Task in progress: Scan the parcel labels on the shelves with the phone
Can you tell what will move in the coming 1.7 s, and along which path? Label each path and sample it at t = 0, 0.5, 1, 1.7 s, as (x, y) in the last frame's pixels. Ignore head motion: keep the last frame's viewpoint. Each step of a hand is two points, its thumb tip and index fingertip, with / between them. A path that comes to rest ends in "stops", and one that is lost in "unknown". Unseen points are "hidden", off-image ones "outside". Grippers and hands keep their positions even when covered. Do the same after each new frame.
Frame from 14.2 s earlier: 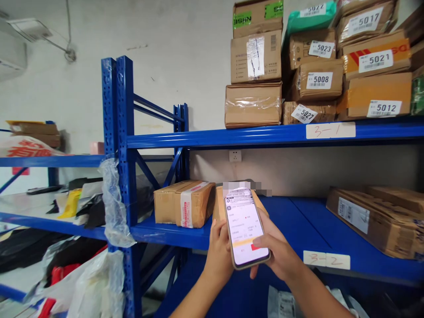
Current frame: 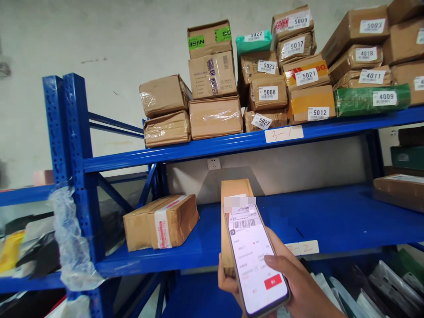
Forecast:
smartphone: (256, 259) (259, 257) (284, 263) (304, 259)
right hand: (260, 253)/(253, 224) (266, 274)/(253, 224) (285, 284)/(283, 232) (303, 274)/(303, 233)

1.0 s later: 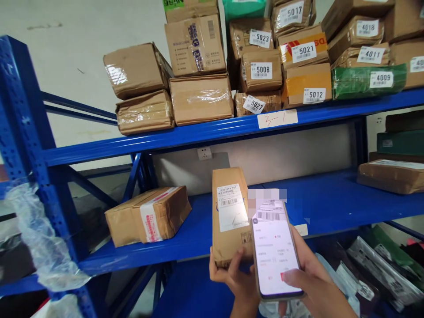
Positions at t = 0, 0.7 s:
smartphone: (276, 250) (295, 245)
left hand: (243, 257)/(238, 254) (252, 249)/(242, 254)
right hand: (277, 272)/(275, 219) (294, 261)/(294, 219)

